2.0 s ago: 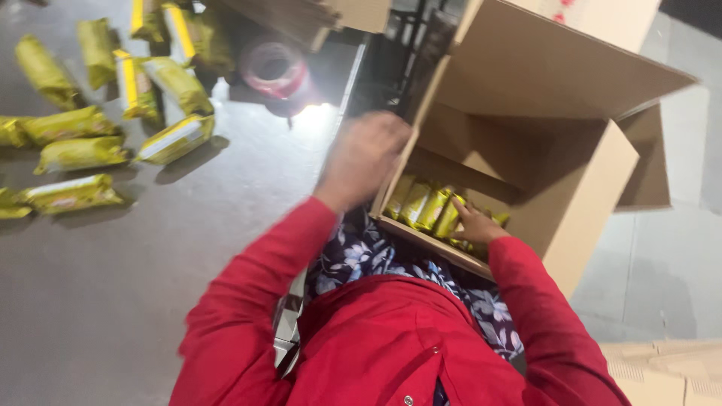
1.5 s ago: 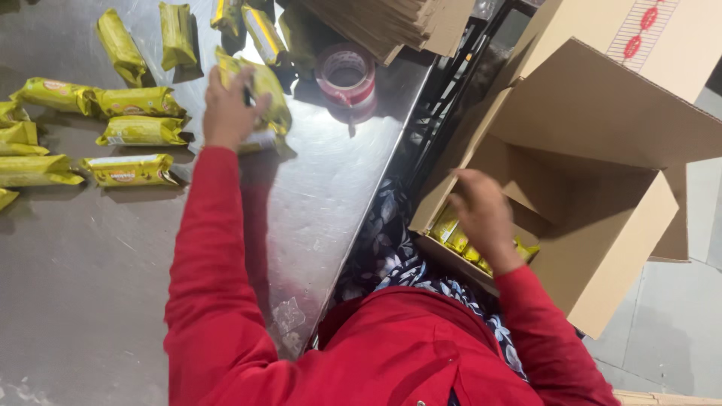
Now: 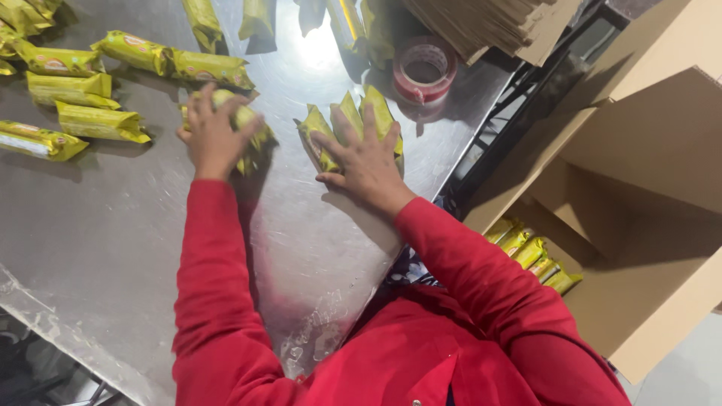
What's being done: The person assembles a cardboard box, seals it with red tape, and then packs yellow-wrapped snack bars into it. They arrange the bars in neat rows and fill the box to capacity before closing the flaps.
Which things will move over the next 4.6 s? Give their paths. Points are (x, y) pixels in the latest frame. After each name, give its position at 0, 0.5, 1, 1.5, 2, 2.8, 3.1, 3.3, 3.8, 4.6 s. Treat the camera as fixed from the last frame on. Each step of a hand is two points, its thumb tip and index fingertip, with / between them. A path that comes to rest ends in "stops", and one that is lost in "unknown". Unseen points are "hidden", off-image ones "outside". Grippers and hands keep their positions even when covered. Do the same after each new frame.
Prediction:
row of yellow snack bars: (344, 133) (329, 182) (332, 178) (327, 185) (329, 191) (339, 183) (455, 175) (605, 184) (588, 213) (564, 217)
left hand: (265, 126)/(246, 103) (293, 179)/(272, 137) (220, 199)/(220, 181) (290, 220)/(265, 142) (316, 241)/(298, 164) (326, 224)/(310, 158) (404, 208)/(427, 156) (530, 199)/(592, 155) (542, 209)/(591, 185) (559, 219)/(572, 186)
right hand: (319, 184)/(314, 135) (328, 226)/(321, 171) (332, 220)/(325, 169) (359, 213)/(347, 143) (374, 219)/(351, 140) (365, 214)/(353, 146) (463, 207)/(486, 152) (588, 222)/(646, 174) (562, 240)/(608, 214) (548, 225)/(575, 217)

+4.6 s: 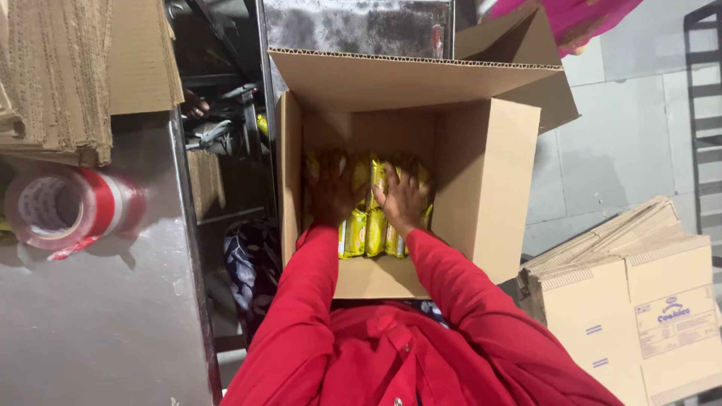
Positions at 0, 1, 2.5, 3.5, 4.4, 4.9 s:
row of yellow snack bars: (370, 183) (354, 235) stops
row of yellow snack bars: hidden hidden (61, 372) outside (76, 392) (87, 387)
left hand: (369, 187)/(353, 154) (255, 277)/(238, 250) (54, 376)/(20, 350) outside outside/(35, 400) (126, 405)/(44, 388)
right hand: (374, 187)/(390, 163) (280, 222)/(277, 188) (103, 369)/(73, 333) (9, 319)/outside (122, 388)/(80, 364) (111, 359)/(71, 330)

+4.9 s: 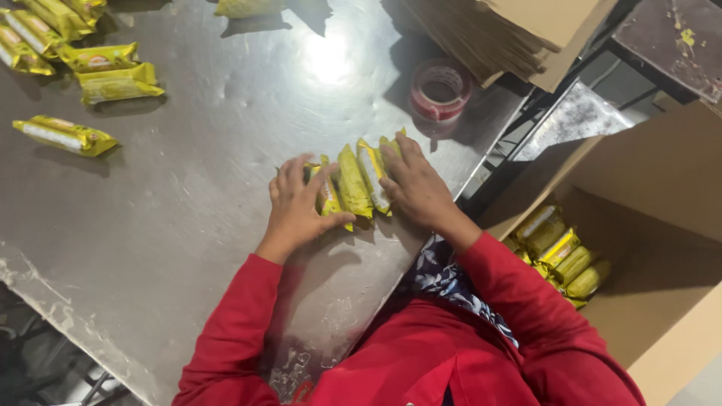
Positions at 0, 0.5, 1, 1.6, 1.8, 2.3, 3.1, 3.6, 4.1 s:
row of yellow snack bars: (352, 183) (340, 192) (340, 174) (348, 171) (343, 171) (345, 170) (435, 190) outside (670, 188)
left hand: (351, 216)/(331, 161) (78, 137)/(75, 127) (298, 222)/(286, 186) (316, 233)/(301, 156) (321, 242)/(310, 163) (327, 234)/(313, 162) (358, 222)/(353, 159) (546, 199)/(618, 167) (583, 179)/(610, 165)
right hand: (385, 179)/(385, 142) (422, 177)/(423, 146) (408, 180)/(415, 140) (377, 216)/(351, 140) (380, 221)/(348, 148) (375, 216)/(353, 143) (402, 217)/(400, 147) (592, 227)/(665, 195) (586, 219)/(642, 193)

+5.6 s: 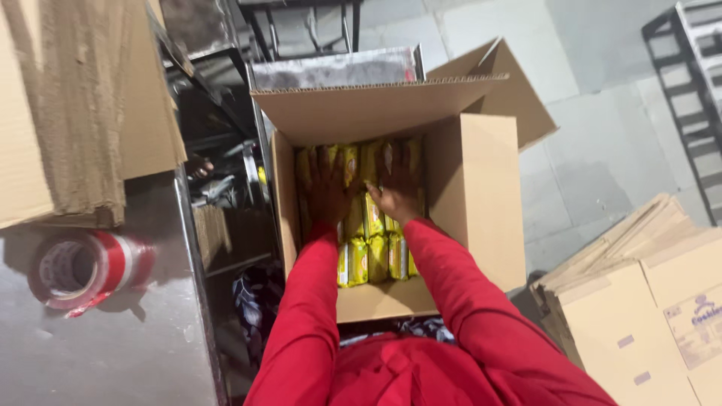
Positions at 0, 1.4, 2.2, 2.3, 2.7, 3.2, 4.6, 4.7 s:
row of yellow snack bars: (361, 167) (338, 289) (338, 289) (338, 289) hidden hidden hidden hidden
flat cardboard divider sheet: (20, 124) outside outside (208, 114) (409, 230) (363, 208) stops
left hand: (360, 175)/(340, 147) (69, 159)/(53, 115) (139, 209)/(121, 162) (302, 306)/(316, 277) (410, 351)/(425, 326) (362, 324)/(365, 288) (365, 324)/(357, 288) (367, 322)/(358, 287)
right hand: (367, 186)/(379, 149) (377, 230)/(385, 202) (365, 248)/(368, 221) (394, 234)/(387, 206) (475, 269)/(510, 218) (421, 215)/(440, 181) (367, 271)/(344, 215) (368, 270)/(347, 216)

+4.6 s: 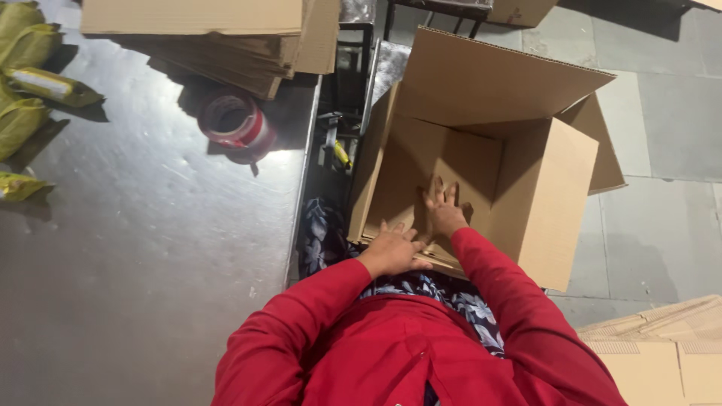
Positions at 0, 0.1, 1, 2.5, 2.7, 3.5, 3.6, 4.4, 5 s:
row of yellow snack bars: hidden hidden hidden (151, 185) (202, 220) (209, 270) (213, 258) (197, 235) (186, 255)
left hand: (429, 270)/(424, 245) (431, 269)/(426, 244) (83, 123)/(55, 110) (175, 164)/(169, 148) (237, 225)/(224, 205) (194, 272)/(177, 251) (201, 254)/(191, 237) (39, 185)/(3, 188) (102, 325)/(52, 312)
right hand: (427, 244)/(421, 190) (429, 244)/(423, 192) (253, 226)/(238, 206) (201, 225)/(178, 197) (171, 202)/(153, 180) (230, 262)/(218, 224) (227, 262)/(218, 216) (225, 232)/(227, 204) (226, 241)/(226, 213)

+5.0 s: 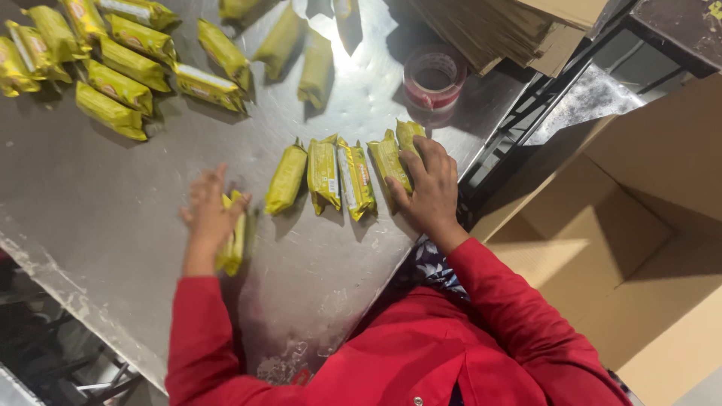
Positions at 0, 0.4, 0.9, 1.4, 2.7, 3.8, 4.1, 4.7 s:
row of yellow snack bars: (352, 175) (346, 175) (333, 183) (320, 192) (314, 216) (312, 209) (403, 171) (590, 251)
single yellow snack bar: (316, 70) (316, 70) (316, 70) (316, 70) (395, 164) (402, 150) stops
left hand: (252, 194)/(225, 163) (281, 146)/(281, 122) (319, 181)/(310, 163) (308, 245)/(277, 194) (309, 256)/(280, 193) (303, 248)/(280, 186) (389, 207)/(376, 145) (545, 257)/(602, 220)
right hand: (390, 180)/(404, 156) (380, 185)/(393, 145) (365, 192)/(360, 157) (359, 176)/(359, 137) (348, 232)/(329, 169) (352, 231)/(323, 174) (442, 183)/(442, 140) (574, 302)/(617, 244)

